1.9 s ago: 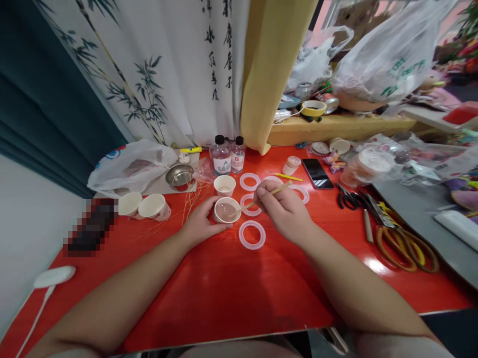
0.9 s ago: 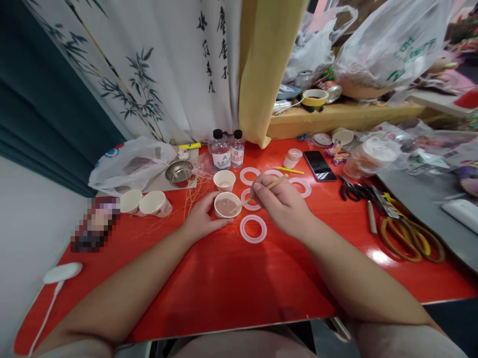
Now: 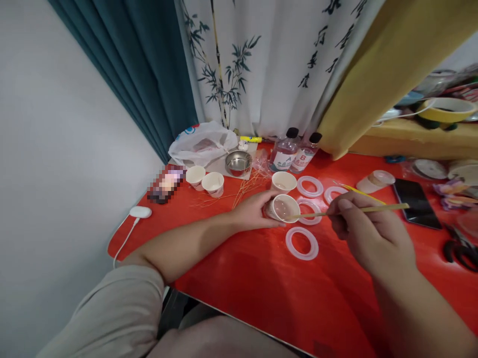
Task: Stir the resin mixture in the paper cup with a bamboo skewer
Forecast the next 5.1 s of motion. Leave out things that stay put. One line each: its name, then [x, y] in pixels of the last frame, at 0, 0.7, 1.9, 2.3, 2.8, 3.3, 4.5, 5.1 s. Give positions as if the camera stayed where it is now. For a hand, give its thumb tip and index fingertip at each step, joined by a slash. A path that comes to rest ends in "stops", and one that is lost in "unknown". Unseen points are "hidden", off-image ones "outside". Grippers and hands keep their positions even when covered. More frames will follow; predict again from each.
bamboo skewer: hidden [335, 218] [340, 215] [338, 214] [339, 210] [340, 215] [344, 209] [326, 200]

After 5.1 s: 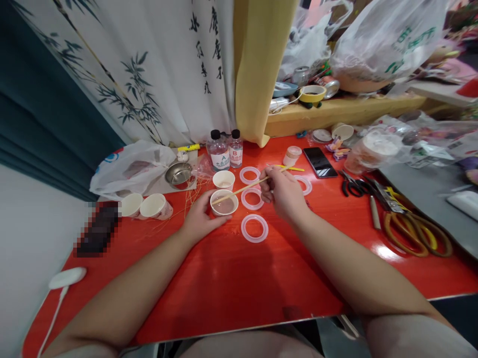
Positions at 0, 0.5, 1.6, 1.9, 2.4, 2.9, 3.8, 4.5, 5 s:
bamboo skewer: [251, 185] [270, 170] [259, 187] [255, 192] [252, 200] [251, 198] [251, 198] [255, 192] [251, 187]
right hand: [263, 169]/[265, 177] [284, 156]/[287, 163] [254, 179]/[255, 194] [253, 180]/[255, 196] [249, 189]/[252, 203] [248, 192]/[250, 205] [249, 191]/[251, 204] [253, 185]/[254, 198] [259, 172]/[260, 179]

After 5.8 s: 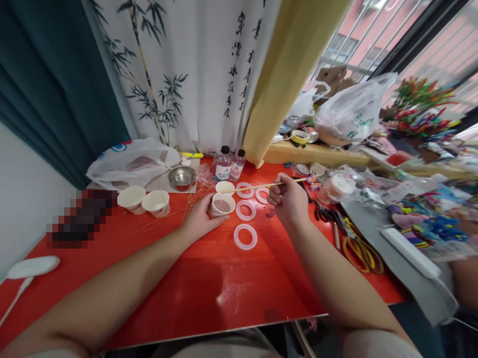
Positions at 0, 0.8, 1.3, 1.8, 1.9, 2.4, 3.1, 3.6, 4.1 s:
paper cup of resin: [223, 206] [221, 204] [221, 204] [222, 203] [221, 203] [225, 208] [227, 213] stops
bamboo skewer: [265, 186] [298, 149] [321, 131] [315, 135] [298, 149] [255, 198] [262, 214] [261, 221] [263, 222]
left hand: [227, 216]/[220, 198] [227, 214]/[221, 197] [227, 214]/[221, 198] [227, 214]/[221, 197] [227, 214]/[221, 197] [228, 221]/[224, 198] [226, 225]/[227, 202] stops
right hand: [278, 178]/[279, 182] [315, 138]/[319, 144] [338, 123]/[347, 123] [330, 126]/[338, 130] [314, 141]/[319, 146] [252, 190]/[253, 202] [264, 208]/[258, 219] [261, 217]/[256, 226] [266, 222]/[260, 229]

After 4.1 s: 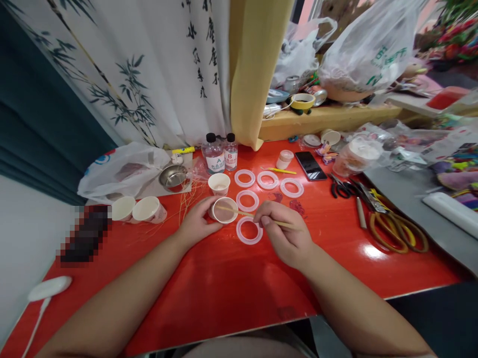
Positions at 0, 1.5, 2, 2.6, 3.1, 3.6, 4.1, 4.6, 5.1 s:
bamboo skewer: [257, 217] [259, 216] [256, 212] [256, 219] [260, 220] [260, 219] [256, 215] [263, 210] [254, 197]
right hand: [261, 217]/[255, 226] [261, 211]/[256, 221] [260, 212]/[254, 221] [260, 216]/[254, 227] [259, 217]/[254, 227] [260, 215]/[255, 224] [259, 213]/[254, 224] [262, 204]/[259, 213] [271, 189]/[271, 194]

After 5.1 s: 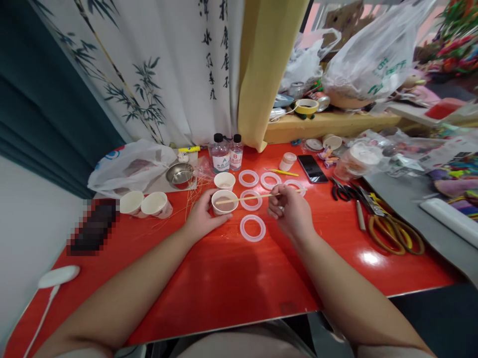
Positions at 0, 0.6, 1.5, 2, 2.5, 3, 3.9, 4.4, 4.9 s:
bamboo skewer: [260, 196] [271, 177] [281, 161] [282, 161] [264, 200] [268, 203] [266, 206] stops
right hand: [277, 188]/[276, 193] [287, 168]/[290, 173] [295, 152]/[301, 155] [296, 152]/[300, 156] [262, 198]/[259, 207] [266, 199]/[262, 209] stops

